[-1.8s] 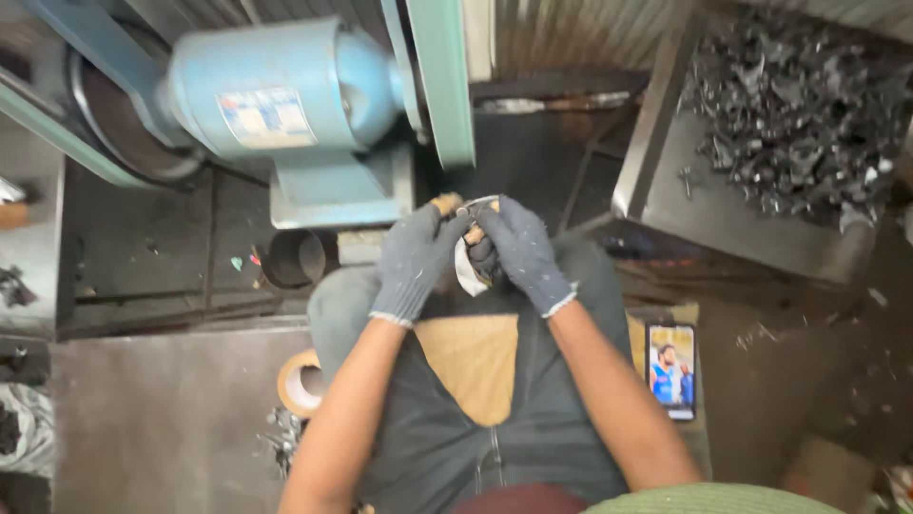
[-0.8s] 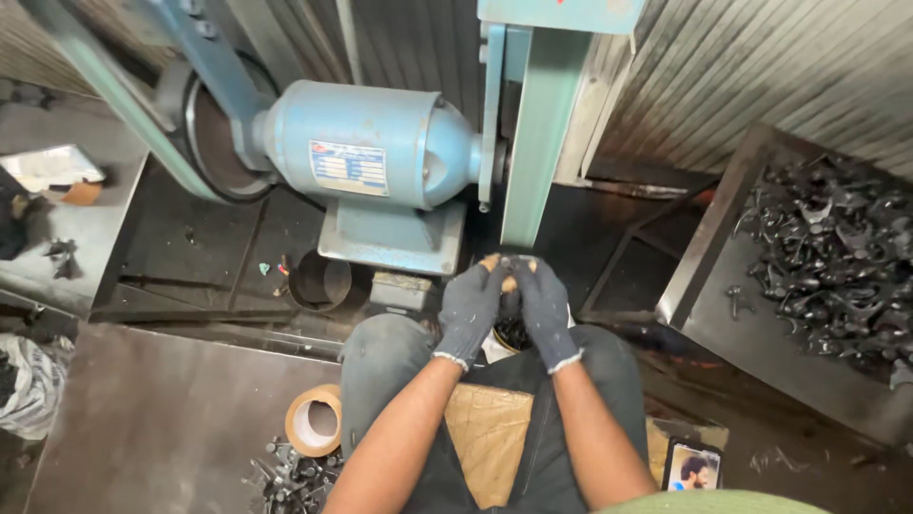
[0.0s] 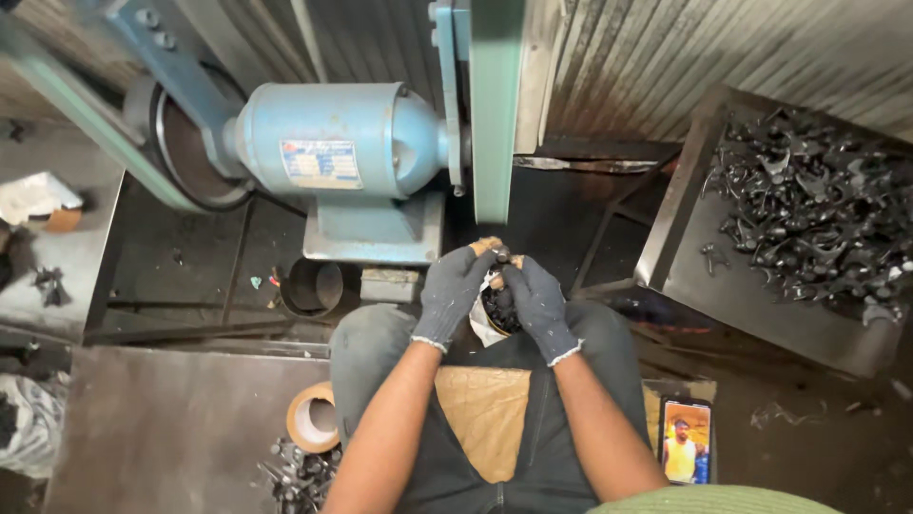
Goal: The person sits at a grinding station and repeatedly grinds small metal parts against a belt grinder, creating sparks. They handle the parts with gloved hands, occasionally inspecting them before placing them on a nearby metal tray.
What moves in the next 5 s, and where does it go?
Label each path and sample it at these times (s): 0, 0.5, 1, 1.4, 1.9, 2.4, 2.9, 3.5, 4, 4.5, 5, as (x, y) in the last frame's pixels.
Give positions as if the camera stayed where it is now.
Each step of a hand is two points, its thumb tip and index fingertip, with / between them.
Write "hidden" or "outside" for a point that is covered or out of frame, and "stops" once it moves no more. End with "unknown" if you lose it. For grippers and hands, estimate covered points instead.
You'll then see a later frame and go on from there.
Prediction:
small forked metal part: (501, 256) (512, 242) (493, 238) (501, 234) (490, 262) (487, 241) (503, 237) (504, 263) (513, 276) (492, 243) (499, 249)
left hand: (492, 253)/(494, 243) (505, 245)/(507, 249) (481, 239)/(483, 240) (507, 245)/(494, 254) (476, 264)/(475, 247) (479, 244)/(474, 252) (496, 247)/(490, 257) (496, 259)/(495, 253) (503, 276)/(513, 280) (485, 252)/(493, 262) (490, 252)/(493, 248)
right hand: (511, 266)/(505, 267) (523, 249)/(519, 248) (499, 251)/(494, 254) (511, 243)/(502, 242) (494, 271)/(494, 270) (499, 243)/(501, 252) (517, 234)/(512, 239) (497, 283)/(509, 253) (504, 304)/(501, 263) (486, 247)/(482, 246) (494, 265)/(489, 241)

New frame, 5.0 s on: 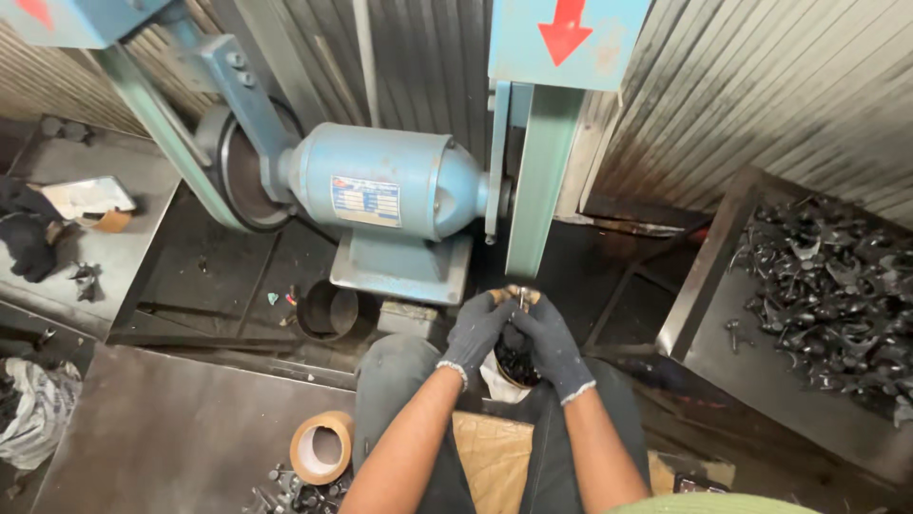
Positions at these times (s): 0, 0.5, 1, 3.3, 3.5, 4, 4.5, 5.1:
small forked metal part: (522, 298) (523, 313) (517, 288) hidden (516, 300) (548, 287) (523, 285) (521, 300)
left hand: (513, 300)/(516, 296) (516, 306)/(515, 322) (511, 294)/(518, 307) (488, 278)/(492, 281) (508, 297)/(506, 305) (536, 291)/(537, 293) (516, 287)/(510, 299) (520, 290)/(514, 297)
right hand: (516, 314)/(513, 289) (516, 335)/(518, 299) (513, 292)/(506, 285) (567, 288)/(554, 287) (540, 309)/(526, 309) (558, 300)/(554, 291) (534, 288)/(528, 291) (533, 304)/(530, 308)

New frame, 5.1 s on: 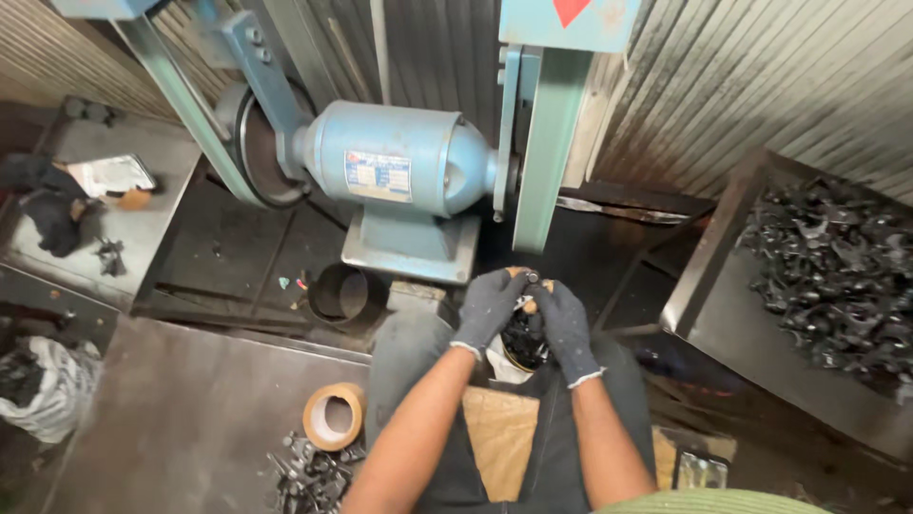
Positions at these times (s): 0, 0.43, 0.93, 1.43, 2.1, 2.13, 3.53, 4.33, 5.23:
small forked metal part: (529, 281) (534, 277) hidden hidden (544, 262) (543, 263) (521, 269) (528, 266) (537, 278)
left hand: (529, 271)/(523, 278) (533, 279)/(523, 298) unknown

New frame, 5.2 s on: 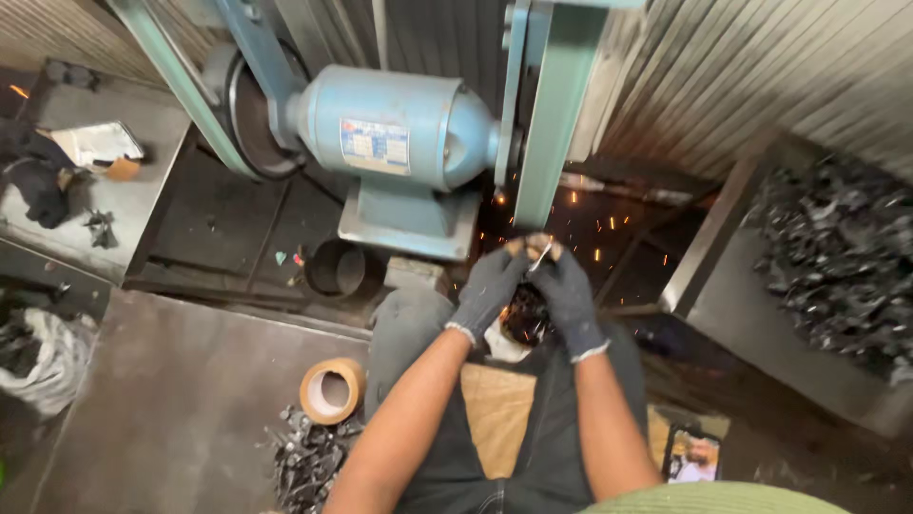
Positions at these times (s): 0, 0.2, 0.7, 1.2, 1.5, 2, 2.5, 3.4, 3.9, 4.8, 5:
small forked metal part: (538, 256) (544, 254) (545, 233) hidden hidden hidden hidden hidden hidden hidden hidden
small forked metal part: hidden hidden hidden hidden (723, 253) (712, 312) (726, 296) (720, 297) (615, 316) (541, 286) (522, 273)
small metal part with pin: hidden hidden hidden hidden (722, 263) (734, 330) stops
left hand: (527, 261)/(526, 264) (535, 263)/(529, 278) (537, 251)/(548, 253) (560, 323)/(543, 314) (560, 314)/(547, 306) (554, 334)/(540, 320) (549, 325)/(541, 316) (564, 396)/(573, 368) (545, 344)/(557, 344) (529, 303)/(539, 262) (519, 280)/(513, 261)
right hand: (534, 270)/(532, 252) (545, 264)/(556, 239) (557, 232)/(559, 225) (737, 176)/(773, 173) (704, 248)/(721, 251) (703, 447)/(742, 418) (708, 306)/(735, 288) (721, 296)/(730, 281) (632, 330)/(636, 314) (545, 301)/(535, 291) (532, 282)/(524, 279)

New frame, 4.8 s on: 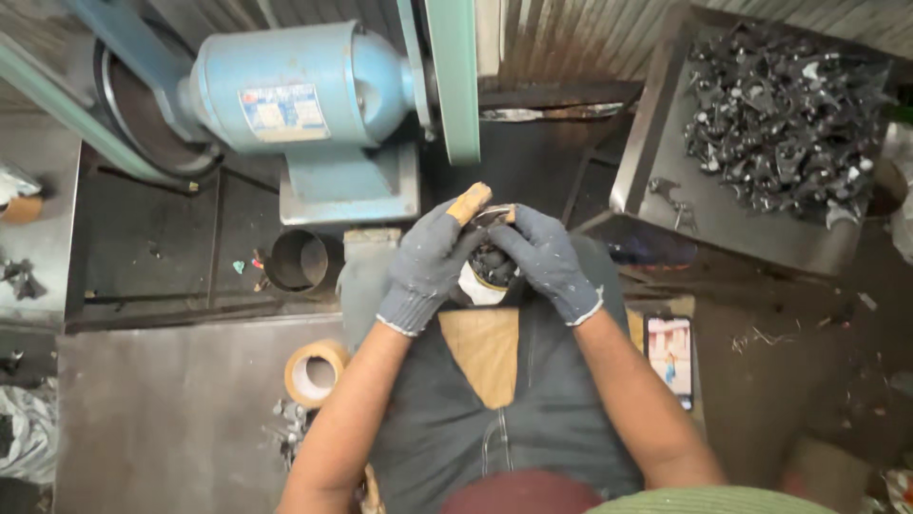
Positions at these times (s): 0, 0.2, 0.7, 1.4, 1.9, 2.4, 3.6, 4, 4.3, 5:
small forked metal part: (489, 217) (472, 213) (478, 195) (481, 185) (485, 204) (474, 196) (483, 190) (471, 206) (462, 191) (490, 181)
left hand: (482, 237)/(480, 194) (470, 220)/(461, 203) (473, 201)/(470, 211) (476, 189)/(473, 200) (474, 204)/(474, 192) (465, 203)/(466, 217) (479, 198)/(475, 189) (460, 203)/(457, 212) (454, 190)/(453, 204) (490, 186)/(486, 209)
right hand: (497, 231)/(486, 225) (484, 219)/(476, 218) (488, 195)/(487, 195) (492, 186)/(486, 188) (496, 215)/(490, 207) (483, 194)/(482, 198) (489, 193)/(486, 201) (482, 203)/(480, 213) (472, 197)/(472, 202) (500, 174)/(498, 183)

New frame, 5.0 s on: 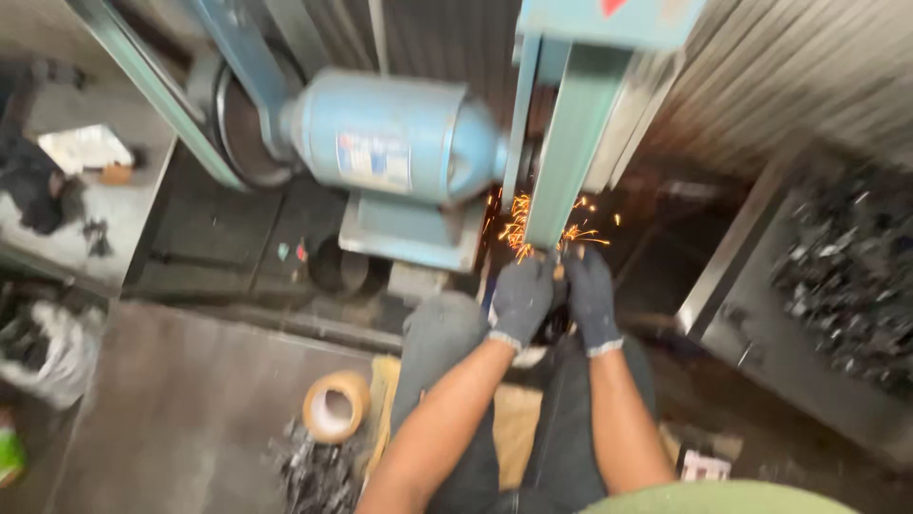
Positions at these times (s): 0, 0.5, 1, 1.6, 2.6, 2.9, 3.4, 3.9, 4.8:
small forked metal part: (555, 253) (544, 289) (530, 269) (543, 275) (533, 255) (543, 263) (555, 275) (559, 247) hidden
small dark forked metal part: (736, 316) (736, 316) (736, 316) (736, 316) (736, 316) (736, 316) (736, 316) (736, 316) (560, 307)
left hand: (553, 257)/(543, 276) (534, 286)/(533, 276) (522, 271)/(526, 279) (530, 278)/(530, 277) (519, 262)/(522, 274) (529, 271)/(532, 265) (548, 284)/(534, 301) (549, 271)/(560, 268) (551, 308)/(554, 285)
right hand: (567, 250)/(562, 255) (536, 306)/(549, 268) (523, 281)/(518, 263) (535, 291)/(532, 261) (526, 261)/(516, 253) (535, 282)/(529, 258) (561, 277)/(575, 253) (572, 239)/(574, 225) (553, 316)/(572, 284)

